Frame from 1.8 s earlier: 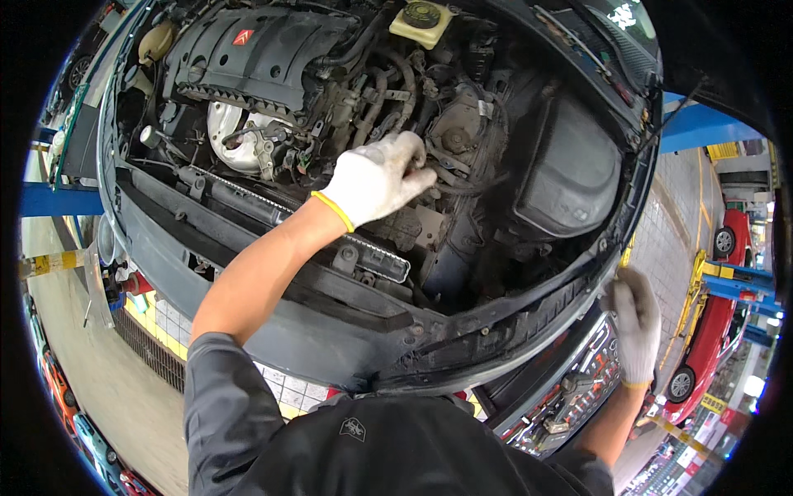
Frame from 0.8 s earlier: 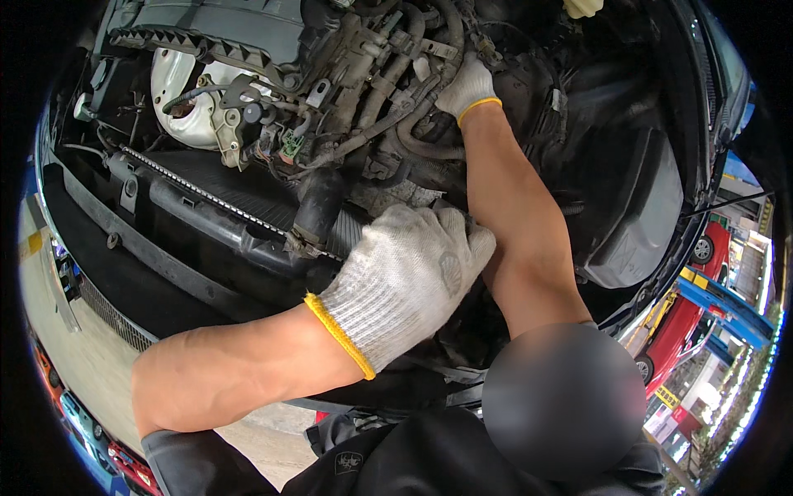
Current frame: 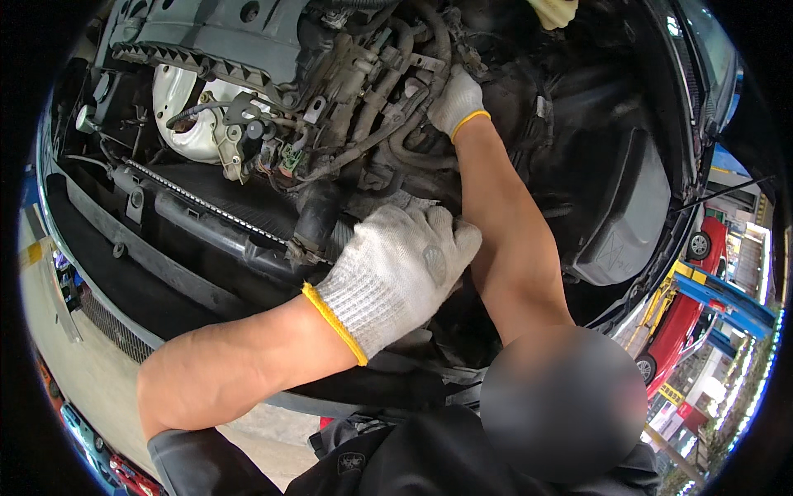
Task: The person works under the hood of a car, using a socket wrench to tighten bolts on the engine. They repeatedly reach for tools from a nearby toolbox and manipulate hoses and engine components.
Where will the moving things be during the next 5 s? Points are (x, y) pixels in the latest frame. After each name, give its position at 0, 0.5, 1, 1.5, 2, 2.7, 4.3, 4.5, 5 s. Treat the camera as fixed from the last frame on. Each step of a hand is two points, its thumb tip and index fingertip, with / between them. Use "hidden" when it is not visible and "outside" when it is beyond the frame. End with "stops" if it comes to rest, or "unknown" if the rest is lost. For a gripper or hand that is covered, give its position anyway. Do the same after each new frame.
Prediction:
left hand: (448, 271)/(443, 238) (446, 258)/(438, 223) (447, 255)/(434, 213) (440, 255)/(428, 215) (446, 267)/(433, 228) (450, 271)/(437, 228) (446, 275)/(437, 240) (446, 282)/(434, 248) (428, 178)/(406, 164)
right hand: (445, 68)/(430, 66) (483, 106)/(492, 92) (716, 81)/(704, 58) (693, 44)/(670, 17) (548, 123)/(537, 92) (476, 34)/(472, 25) (546, 107)/(540, 100) (521, 106)/(521, 96) (510, 118)/(508, 110)

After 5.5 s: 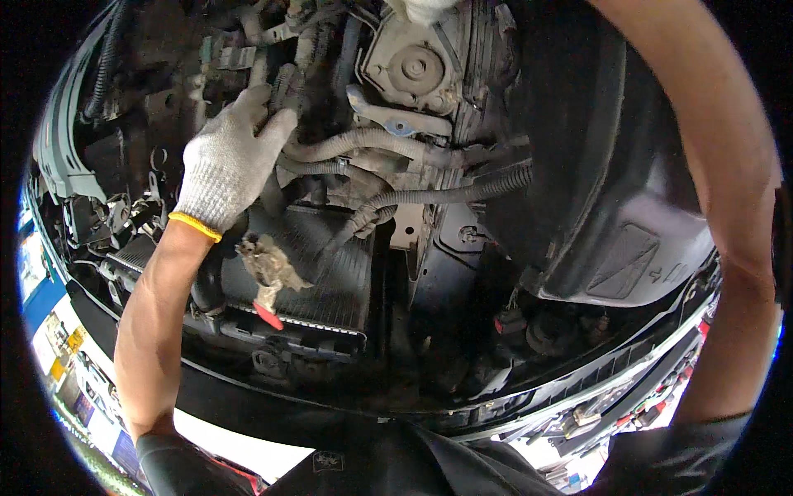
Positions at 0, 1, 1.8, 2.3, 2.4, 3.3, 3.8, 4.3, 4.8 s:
battery cable terminal with red tab: (269, 273) (335, 319) (380, 300) (356, 303) (337, 306) (294, 305) stops
left hand: (291, 115)/(260, 92) (387, 186)/(343, 152) (472, 204)/(449, 188) (535, 197)/(478, 180) (513, 183)/(458, 167) (270, 93)/(274, 82) (243, 107)/(264, 70) (232, 110)/(259, 65) (249, 105)/(275, 64)
right hand: (433, 9)/outside outside outside (462, 2)/outside outside outside outside outside outside

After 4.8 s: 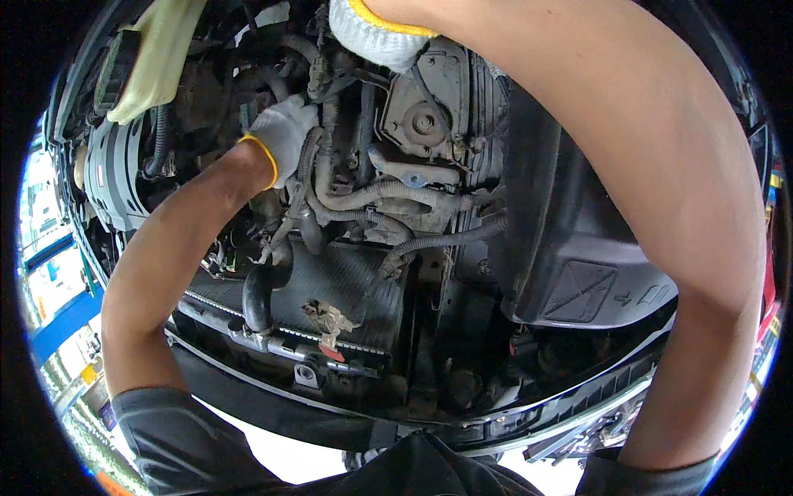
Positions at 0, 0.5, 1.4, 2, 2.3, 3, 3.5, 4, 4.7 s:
black deep socket: hidden hidden hidden hidden hidden hidden hidden (200, 237) (142, 255)
thin black cable: (431, 102) (432, 104) hidden hidden (419, 99) (427, 100) (412, 107) (412, 105) (409, 98)
left hand: (288, 156)/(307, 120) (292, 149)/(302, 128) (291, 173)/(298, 142) (301, 156)/(316, 121) (299, 160)/(309, 131) (295, 176)/(317, 114) (292, 147)/(309, 122) (219, 263)/(226, 203) (115, 282)/(133, 203)
right hand: (404, 48)/(393, 52) (405, 47)/(396, 51) (413, 51)/(406, 53) (414, 54)/(412, 52) (406, 54)/(413, 48) (410, 50)/(414, 43) (407, 52)/(407, 46) (397, 64)/(401, 53) (400, 69)/(400, 55)

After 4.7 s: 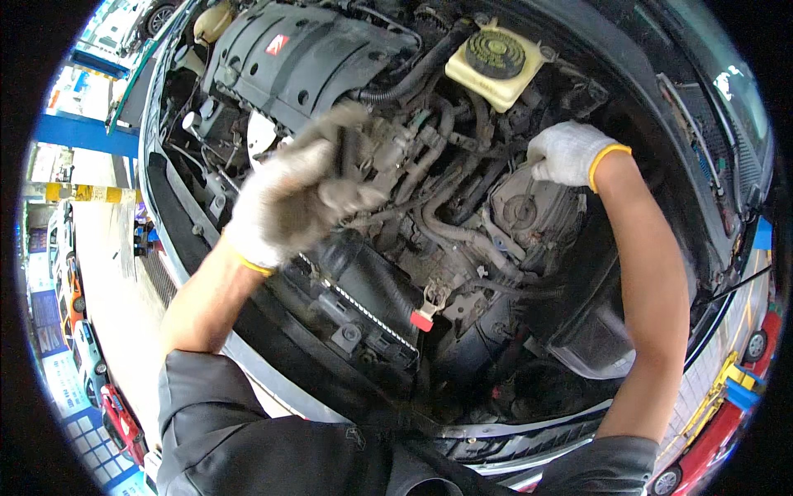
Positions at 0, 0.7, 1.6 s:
black deep socket: (346, 151) (281, 183) (425, 152)
left hand: (312, 145)/(357, 107) (288, 204)/(282, 154) (424, 171)/(428, 128)

